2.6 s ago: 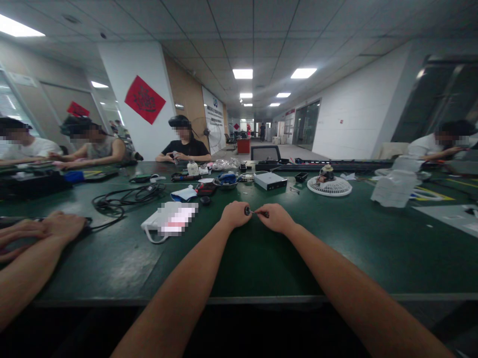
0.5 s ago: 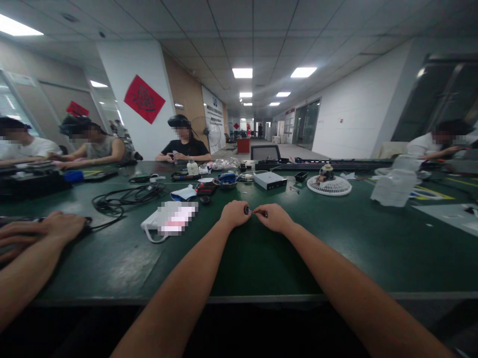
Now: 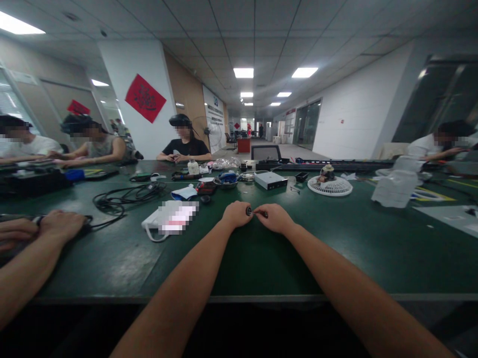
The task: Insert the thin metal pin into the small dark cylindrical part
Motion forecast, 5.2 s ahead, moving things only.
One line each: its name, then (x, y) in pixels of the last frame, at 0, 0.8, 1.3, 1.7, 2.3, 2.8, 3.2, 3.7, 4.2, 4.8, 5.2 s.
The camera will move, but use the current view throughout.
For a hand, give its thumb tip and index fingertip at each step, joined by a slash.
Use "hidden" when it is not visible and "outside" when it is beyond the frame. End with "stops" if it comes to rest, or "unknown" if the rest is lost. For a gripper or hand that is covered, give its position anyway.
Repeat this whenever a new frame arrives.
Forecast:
thin metal pin tool with dark handle: (261, 212) (261, 212) (261, 212) (260, 212) (262, 211) (261, 211) (259, 214) (252, 221) (255, 220) (264, 208) (270, 205)
right hand: (258, 215)/(253, 213) (258, 216)/(254, 214) (258, 215)/(255, 214) (258, 214)/(254, 213) (257, 214)/(254, 213) (259, 213)/(256, 213) (257, 219)/(260, 219) (251, 225)/(247, 220) (256, 221)/(252, 221) (269, 212)/(262, 211) (274, 209)/(269, 207)

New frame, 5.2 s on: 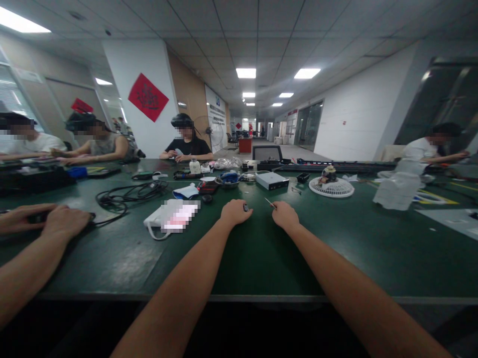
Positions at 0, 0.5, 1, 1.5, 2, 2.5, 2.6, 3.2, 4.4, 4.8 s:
small dark cylindrical part: (246, 207) (246, 208) (245, 207) (248, 209) (249, 209) (248, 209) (248, 210) (257, 212) stops
thin metal pin tool with dark handle: (272, 205) (266, 209) (263, 210) (262, 213) (263, 212) stops
left hand: (253, 210)/(245, 210) (250, 212)/(246, 209) (249, 211)/(245, 209) (250, 213)/(248, 211) (249, 212)/(249, 211) (249, 212)/(249, 211) (250, 213)/(250, 210) (263, 219)/(265, 210) (263, 220)/(263, 212) (259, 217)/(263, 211)
right hand: (276, 210)/(271, 207) (266, 211)/(261, 209) (262, 212)/(260, 211) (259, 216)/(255, 214) (260, 214)/(256, 213) (264, 215)/(261, 215) (265, 212)/(260, 211) (268, 210)/(264, 212) stops

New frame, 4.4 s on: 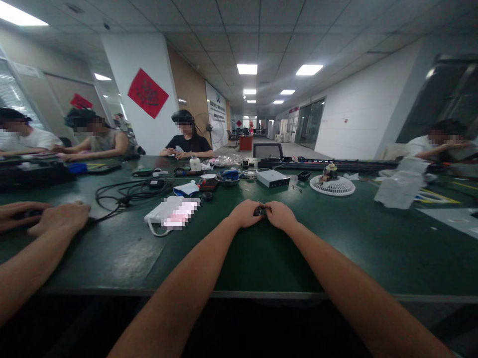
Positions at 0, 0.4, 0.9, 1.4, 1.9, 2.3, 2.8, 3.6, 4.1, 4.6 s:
small dark cylindrical part: (258, 211) (257, 210) (257, 210) (257, 210) (256, 210) (254, 207) stops
left hand: (263, 217)/(264, 209) (260, 214)/(264, 208) (256, 214)/(264, 209) (255, 213)/(264, 208) (259, 214)/(263, 209) (258, 212)/(262, 207) (257, 209)/(264, 207) (263, 207)/(265, 201) stops

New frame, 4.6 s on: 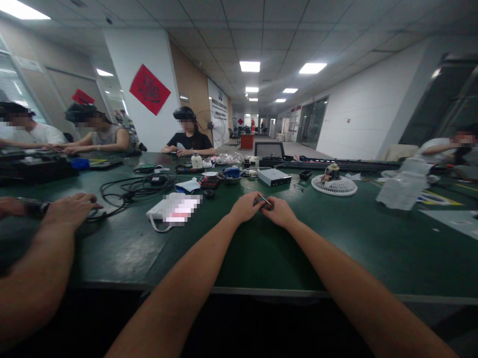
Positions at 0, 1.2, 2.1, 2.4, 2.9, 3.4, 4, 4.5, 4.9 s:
left hand: (264, 202)/(264, 199) (259, 211)/(262, 203) stops

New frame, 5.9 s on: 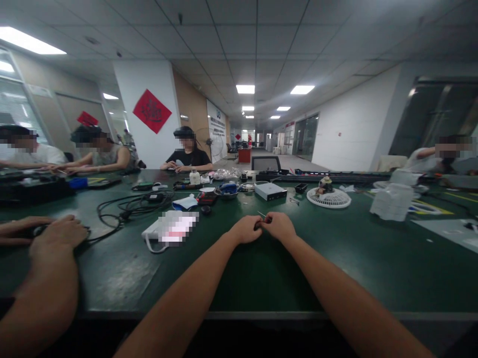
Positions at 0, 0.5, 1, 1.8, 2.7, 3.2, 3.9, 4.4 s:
small dark cylindrical part: (258, 225) (257, 225) (248, 220) (250, 223) (248, 219) (249, 219) (249, 222) (246, 218)
left hand: (260, 230)/(262, 229) (256, 224)/(260, 226) (248, 223)/(251, 219) (248, 223)/(255, 219) (248, 222)/(253, 217) (246, 222)/(252, 218) (248, 222)/(257, 218) (244, 219)/(253, 213)

